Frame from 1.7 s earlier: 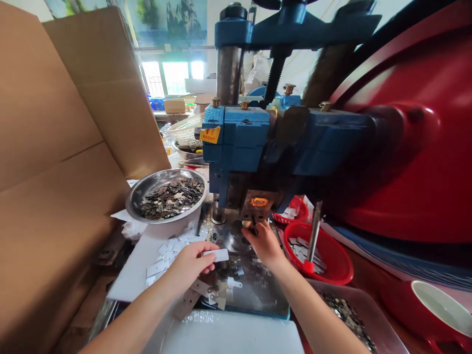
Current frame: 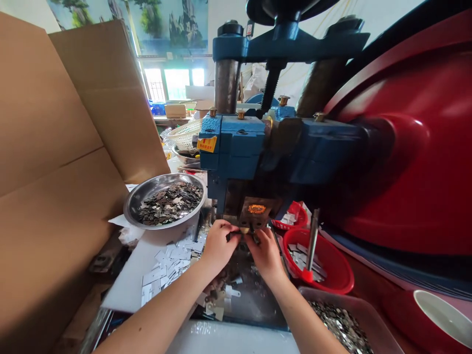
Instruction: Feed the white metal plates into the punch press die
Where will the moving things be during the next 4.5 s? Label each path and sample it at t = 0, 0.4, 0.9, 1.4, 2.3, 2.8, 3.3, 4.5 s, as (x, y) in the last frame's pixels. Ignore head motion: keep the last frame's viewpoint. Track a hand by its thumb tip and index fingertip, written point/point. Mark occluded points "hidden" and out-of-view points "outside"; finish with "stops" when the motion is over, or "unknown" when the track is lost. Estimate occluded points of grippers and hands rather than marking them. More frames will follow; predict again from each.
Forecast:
small metal tab: hidden hidden hidden (224, 263) (231, 243) (239, 233) (238, 233) hidden
left hand: (237, 234)/(239, 230) (235, 232)/(237, 223) (223, 279)/(226, 271) (220, 265)/(226, 266) (226, 243)/(228, 240) (236, 233)/(237, 232) (233, 234)/(235, 231) (216, 300)/(216, 288)
right hand: (248, 234)/(246, 233) (249, 235)/(248, 230) (274, 263)/(269, 263) (264, 267)/(259, 263) (243, 244)/(238, 238) (248, 246)/(243, 238) (243, 246)/(240, 237) (257, 236)/(257, 240)

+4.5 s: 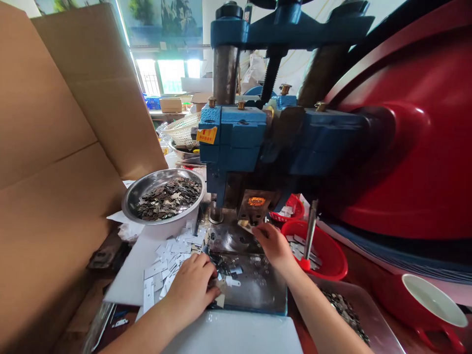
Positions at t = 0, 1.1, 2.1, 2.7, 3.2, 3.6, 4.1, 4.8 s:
white metal plate: hidden hidden (213, 246) (238, 236) (240, 227) (240, 230) stops
left hand: (217, 289)/(216, 278) (229, 262)/(228, 265) (212, 245)/(215, 232) (233, 235)/(235, 232) (235, 226)/(237, 218) (211, 265)/(214, 261) (216, 274)/(214, 277) (227, 242)/(229, 241)
right hand: (255, 227)/(256, 231) (245, 235)/(242, 233) (235, 252)/(230, 256) (246, 236)/(243, 236) (244, 225)/(243, 223) (263, 240)/(260, 239) (265, 253)/(260, 249) (245, 227)/(243, 230)

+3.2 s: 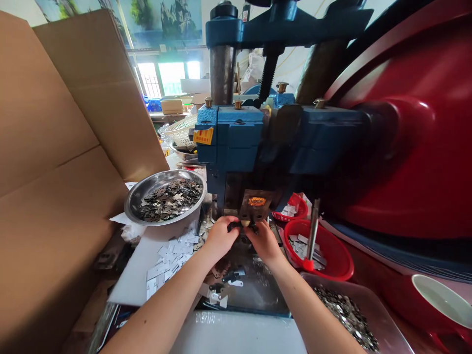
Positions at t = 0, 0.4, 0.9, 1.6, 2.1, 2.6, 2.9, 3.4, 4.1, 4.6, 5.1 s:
small metal tab: hidden hidden hidden (231, 243) (237, 228) (240, 229) (239, 228) (238, 227) hidden hidden hidden
left hand: (236, 226)/(238, 218) (213, 266)/(216, 262) (218, 275)/(216, 279) (228, 243)/(230, 242) (232, 228)/(235, 227) (234, 227)/(236, 226) (235, 227)/(237, 225) (232, 224)/(234, 221) (188, 249)/(191, 250) (186, 248)/(189, 249) (189, 234)/(188, 227)
right hand: (246, 225)/(245, 223) (265, 240)/(262, 239) (268, 254)/(262, 250) (247, 227)/(245, 231) (247, 239)/(243, 228) (247, 238)/(242, 231) (245, 240)/(243, 231) (252, 239)/(249, 231) (299, 249)/(280, 244) (312, 264)/(292, 255) (250, 227)/(249, 229)

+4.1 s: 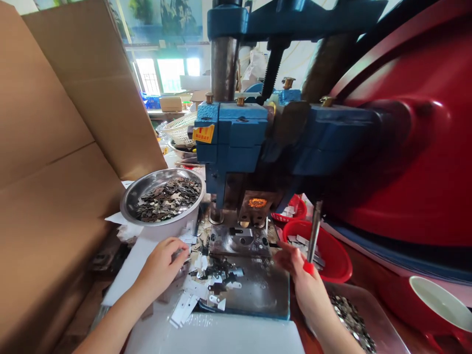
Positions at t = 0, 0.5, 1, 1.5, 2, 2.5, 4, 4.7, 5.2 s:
white metal plate: hidden hidden hidden (193, 240) (215, 250) (220, 247) (240, 233) stops
left hand: (186, 252)/(189, 253) (184, 251)/(187, 252) (187, 236)/(186, 229) (189, 244)/(194, 235) (208, 245)/(211, 245) (216, 251)/(218, 245) (233, 266)/(235, 267) (238, 274)/(244, 272) (235, 269)/(242, 271)
right hand: (299, 253)/(280, 247) (313, 269)/(292, 259) (249, 230)/(248, 232) (287, 257)/(283, 251) (238, 266)/(236, 273) (249, 239)/(241, 234) (273, 255)/(266, 253) (266, 261)/(260, 255) (267, 261)/(259, 254)

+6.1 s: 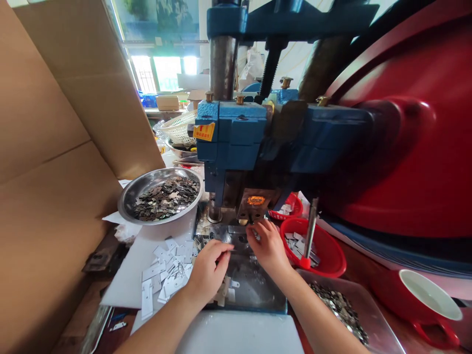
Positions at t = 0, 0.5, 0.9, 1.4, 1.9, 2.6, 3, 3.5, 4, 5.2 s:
white metal plate: hidden hidden hidden hidden hidden hidden hidden hidden (200, 261) (209, 241)
small metal tab: (232, 247) (229, 236) (236, 227) (236, 228) (238, 226) hidden hidden hidden hidden hidden
left hand: (226, 253)/(234, 249) (224, 235)/(226, 233) (231, 227)/(233, 226) (231, 226)/(233, 224) (233, 225)/(236, 223) (224, 235)/(223, 221) (235, 244)/(232, 226) (204, 247)/(207, 243) (197, 260)/(199, 253) (206, 248)/(203, 240)
right hand: (250, 230)/(247, 232) (243, 238)/(239, 231) (247, 238)/(242, 230) (244, 238)/(241, 230) (244, 240)/(241, 230) (307, 254)/(284, 251) (315, 263)/(289, 256) (310, 259)/(291, 247) (263, 226)/(263, 231) (270, 252)/(264, 251)

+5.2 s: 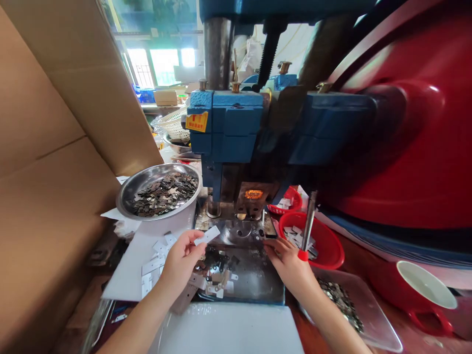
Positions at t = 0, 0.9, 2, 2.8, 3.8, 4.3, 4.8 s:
white metal plate: (207, 236) (213, 250) hidden hidden hidden hidden hidden
left hand: (204, 242)/(202, 235) (204, 253)/(205, 251) (223, 281)/(229, 286) stops
right hand: (268, 245)/(262, 245) (272, 278)/(263, 274) (248, 266)/(241, 257) (254, 261)/(248, 255) (255, 260)/(250, 254) (259, 262)/(256, 260) (259, 264)/(256, 266)

